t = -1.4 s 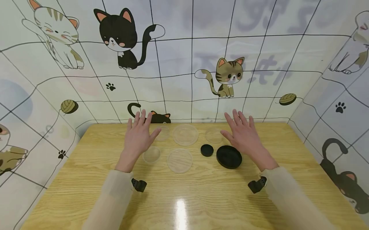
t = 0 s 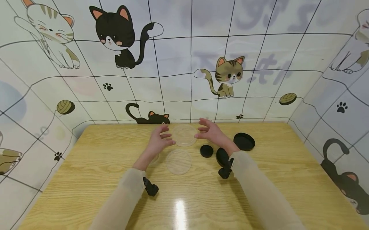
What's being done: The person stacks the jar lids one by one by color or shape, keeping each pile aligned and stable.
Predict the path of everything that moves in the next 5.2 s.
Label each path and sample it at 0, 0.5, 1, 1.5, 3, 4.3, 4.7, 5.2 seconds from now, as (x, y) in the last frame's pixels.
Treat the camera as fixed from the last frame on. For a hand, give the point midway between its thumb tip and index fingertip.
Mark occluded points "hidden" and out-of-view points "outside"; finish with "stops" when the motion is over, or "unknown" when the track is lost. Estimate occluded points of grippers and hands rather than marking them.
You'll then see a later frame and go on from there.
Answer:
large clear ridged lid: (184, 135) (184, 135) (184, 135) (184, 135) (185, 134) (185, 145) (183, 156) (178, 176)
left hand: (174, 134) (175, 135) (175, 136) (175, 137) (175, 137) (174, 148) (171, 160) (166, 181)
right hand: (200, 127) (196, 130) (195, 132) (196, 134) (196, 133) (199, 144) (198, 155) (193, 173)

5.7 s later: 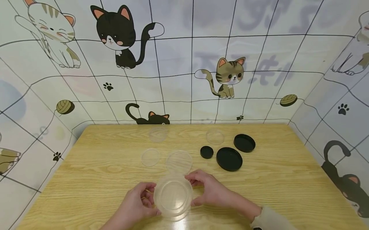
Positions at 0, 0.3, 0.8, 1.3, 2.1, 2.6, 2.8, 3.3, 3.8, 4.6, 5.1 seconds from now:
left hand: (160, 200) (159, 203) (159, 199) (160, 196) (163, 162) (167, 163) (168, 162) (170, 161) (170, 162) (170, 160) (169, 165)
right hand: (190, 191) (189, 195) (189, 194) (189, 191) (195, 163) (194, 161) (193, 161) (193, 162) (191, 162) (190, 160) (191, 162)

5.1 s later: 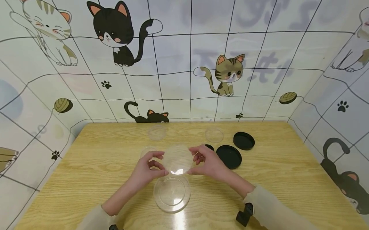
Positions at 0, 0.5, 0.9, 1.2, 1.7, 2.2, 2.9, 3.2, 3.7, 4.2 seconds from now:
medium-large clear lid: (178, 160) (172, 179) (170, 188) stops
left hand: (168, 163) (163, 184) (161, 193) (160, 193) (161, 193) (160, 193) (161, 182) (164, 171) (152, 155) (145, 148)
right hand: (191, 161) (186, 179) (183, 189) (182, 188) (182, 187) (180, 187) (186, 174) (187, 165) (194, 149) (196, 144)

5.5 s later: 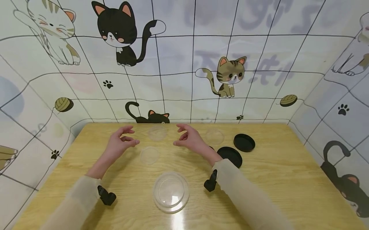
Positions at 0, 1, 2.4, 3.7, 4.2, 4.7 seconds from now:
medium frosted clear lid: (157, 132) (157, 132) (158, 135) (162, 135) (165, 152) (166, 170)
left hand: (138, 133) (149, 131) (153, 137) (156, 137) (159, 156) (161, 173)
right hand: (177, 134) (170, 133) (166, 135) (171, 136) (176, 152) (178, 170)

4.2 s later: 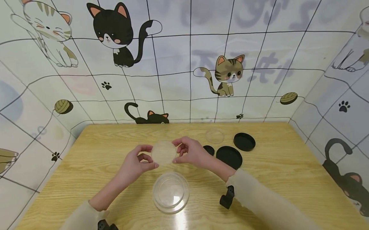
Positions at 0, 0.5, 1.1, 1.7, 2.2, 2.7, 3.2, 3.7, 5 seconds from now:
medium frosted clear lid: (164, 153) (165, 170) (165, 185) (166, 187) (166, 188) (166, 188) (172, 189) stops
left hand: (158, 156) (159, 174) (160, 189) (161, 191) (161, 192) (160, 191) (165, 174) (184, 147) (203, 130)
right hand: (175, 152) (177, 170) (177, 184) (176, 186) (176, 187) (176, 185) (184, 173) (209, 148) (225, 130)

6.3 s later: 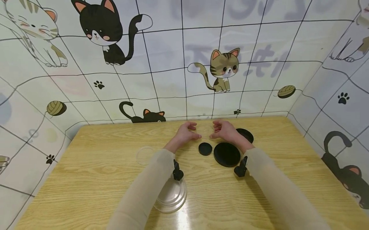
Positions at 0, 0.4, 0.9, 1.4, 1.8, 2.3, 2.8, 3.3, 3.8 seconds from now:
small clear lid: (205, 131) (204, 131) (204, 131) (206, 127) (204, 126) (194, 136) (179, 151) (170, 163) (161, 178)
left hand: (202, 130) (202, 131) (202, 131) (203, 127) (201, 125) (191, 136) (175, 151) (165, 165) (157, 180)
right hand: (214, 130) (212, 131) (213, 131) (215, 127) (213, 126) (204, 137) (191, 151) (181, 162) (174, 176)

